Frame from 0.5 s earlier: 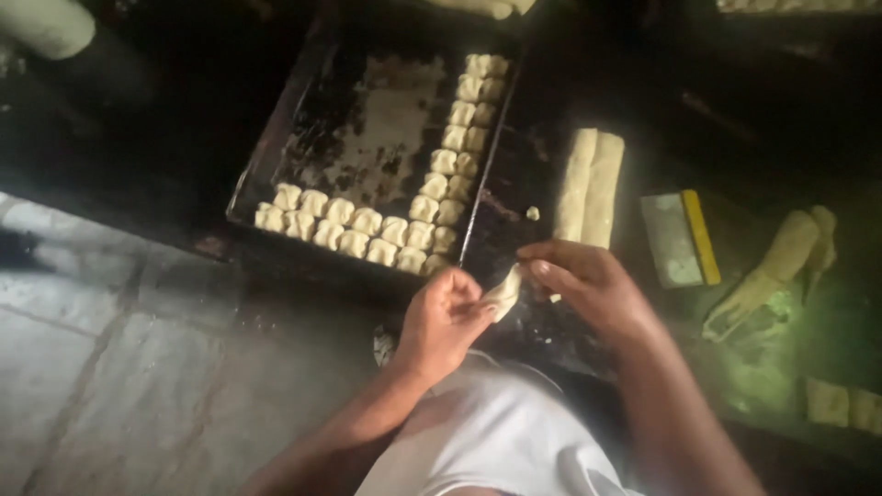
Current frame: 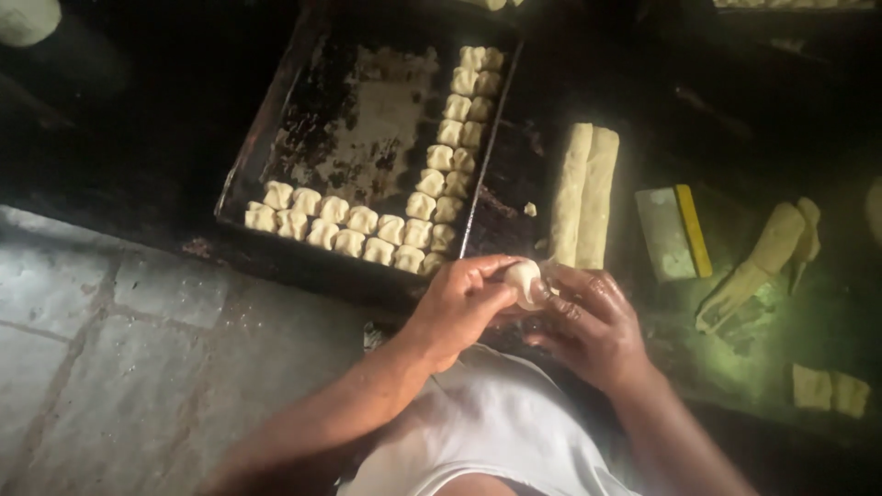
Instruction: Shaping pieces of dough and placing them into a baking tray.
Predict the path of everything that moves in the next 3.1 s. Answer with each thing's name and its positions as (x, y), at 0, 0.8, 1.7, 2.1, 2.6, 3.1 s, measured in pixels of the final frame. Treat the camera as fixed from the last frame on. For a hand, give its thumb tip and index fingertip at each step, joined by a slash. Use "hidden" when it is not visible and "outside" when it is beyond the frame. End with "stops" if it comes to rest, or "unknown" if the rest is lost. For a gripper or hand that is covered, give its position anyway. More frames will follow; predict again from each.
twisted dough piece: (522, 282) hidden hidden (405, 201) (429, 189) (429, 189)
flat square dough piece: (812, 387) (812, 387) hidden hidden hidden (662, 356)
left hand: (513, 292)/(533, 268) (478, 258)/(475, 207) (392, 210)/(381, 186) (425, 218)/(433, 207) (406, 197)/(408, 172) (590, 328)/(595, 296)
right hand: (528, 322)/(535, 282) (522, 285)/(519, 276) (442, 233)/(441, 207) (557, 287)/(560, 269) (786, 373)/(806, 341) (675, 366)/(679, 331)

